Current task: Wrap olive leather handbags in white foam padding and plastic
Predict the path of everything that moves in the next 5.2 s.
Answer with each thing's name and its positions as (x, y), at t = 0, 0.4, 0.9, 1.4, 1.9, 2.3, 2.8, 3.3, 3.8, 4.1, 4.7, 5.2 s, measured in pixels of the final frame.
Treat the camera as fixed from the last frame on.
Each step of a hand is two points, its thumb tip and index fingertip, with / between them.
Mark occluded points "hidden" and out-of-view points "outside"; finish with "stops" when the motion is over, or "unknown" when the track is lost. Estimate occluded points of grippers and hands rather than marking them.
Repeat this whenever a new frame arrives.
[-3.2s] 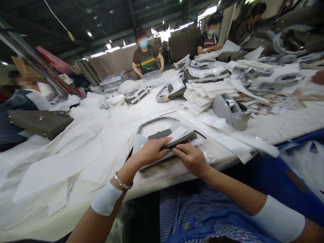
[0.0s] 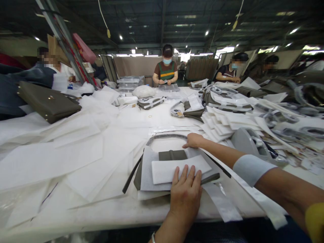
long white foam strip: (215, 194) (210, 191) (208, 189) (206, 188) (205, 188) (202, 187) (186, 143) (200, 162) (205, 169) (206, 174) (206, 175) (209, 178)
right hand: (181, 148)/(188, 144) (183, 145)/(185, 146) (182, 149)/(188, 145) (184, 144)/(186, 142) (186, 148)/(186, 144) (181, 140)/(183, 141) (183, 129)/(182, 131) (213, 170)/(200, 169) (218, 183)/(205, 178) (217, 185)/(207, 178) (220, 181)/(210, 179) (230, 194)/(220, 192)

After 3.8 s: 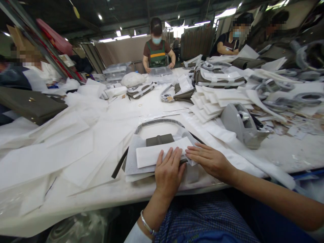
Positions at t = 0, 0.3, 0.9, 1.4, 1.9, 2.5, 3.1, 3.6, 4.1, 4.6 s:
long white foam strip: (188, 148) (189, 152) (190, 154) (192, 156) (196, 160) (194, 159) (191, 160) (191, 159) (192, 155) (196, 157)
left hand: (183, 162)/(182, 149) (182, 162)/(187, 150) (184, 162)/(186, 150) (184, 162)/(187, 151) (183, 164)/(187, 153) (185, 162)/(190, 153) (185, 163)/(190, 151) (188, 163)/(189, 152) (185, 163)/(189, 152) (185, 164)/(190, 155)
right hand: (198, 159)/(184, 157) (197, 161)/(186, 156) (199, 157)/(188, 156) (206, 167)/(196, 167) (211, 188)/(197, 183) (212, 194)/(200, 192) (200, 164)/(193, 165) (198, 168)/(191, 167) (214, 191)/(200, 186) (216, 201)/(204, 202)

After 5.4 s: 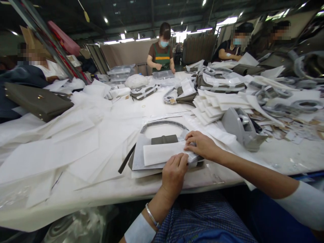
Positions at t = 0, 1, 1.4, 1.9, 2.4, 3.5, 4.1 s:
right hand: (184, 148)/(187, 148) (252, 122)/(250, 125) (277, 114)/(270, 121) (266, 150)/(266, 151) (253, 158)/(245, 156) (187, 149)/(185, 150) (184, 151)/(181, 142)

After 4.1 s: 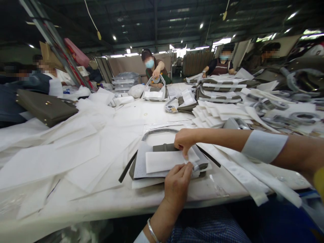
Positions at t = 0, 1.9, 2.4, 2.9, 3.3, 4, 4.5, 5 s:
olive handbag with white foam padding: (165, 157) (170, 152) (172, 155) (174, 158) (167, 157) (168, 156) (167, 156) (168, 153)
long white foam strip: (192, 159) (191, 161) (196, 160) (202, 158) (192, 156) (191, 156) (190, 156) (187, 147)
right hand: (187, 160)/(184, 151) (182, 155)/(178, 148) outside outside (199, 183)/(193, 164) (201, 180)/(192, 171) (198, 182)/(196, 175) (172, 179)/(169, 168)

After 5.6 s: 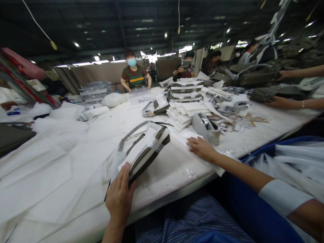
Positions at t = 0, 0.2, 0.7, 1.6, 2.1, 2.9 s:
olive handbag with white foam padding: (143, 151) (143, 152) (143, 150) (141, 150) (131, 138) (124, 153)
long white foam strip: (154, 140) (153, 141) (155, 141) (155, 141) (140, 123) hidden
long white foam strip: (195, 148) (195, 148) (198, 151) (183, 189) (159, 173) (159, 182)
left hand: (133, 177)/(127, 165) (133, 177)/(128, 166) (132, 177)/(127, 166) (132, 177)/(127, 166) (122, 161)/(113, 148) (120, 166)/(120, 151)
right hand: (191, 148)/(186, 144) (187, 145)/(185, 146) (186, 146)/(184, 143) (161, 168)/(158, 154) (145, 144)/(145, 142) (147, 146)/(150, 145)

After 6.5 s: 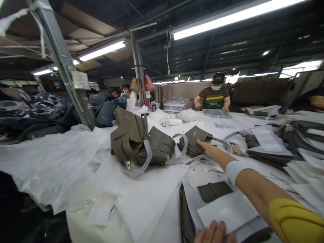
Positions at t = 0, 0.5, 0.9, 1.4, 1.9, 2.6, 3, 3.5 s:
olive handbag with white foam padding: (225, 206) (226, 209) (227, 212) (229, 216) (230, 206) outside outside outside
long white foam strip: hidden hidden hidden (267, 226) (261, 204) outside outside hidden
olive handbag with gold studs: hidden hidden (143, 118) (157, 116) stops

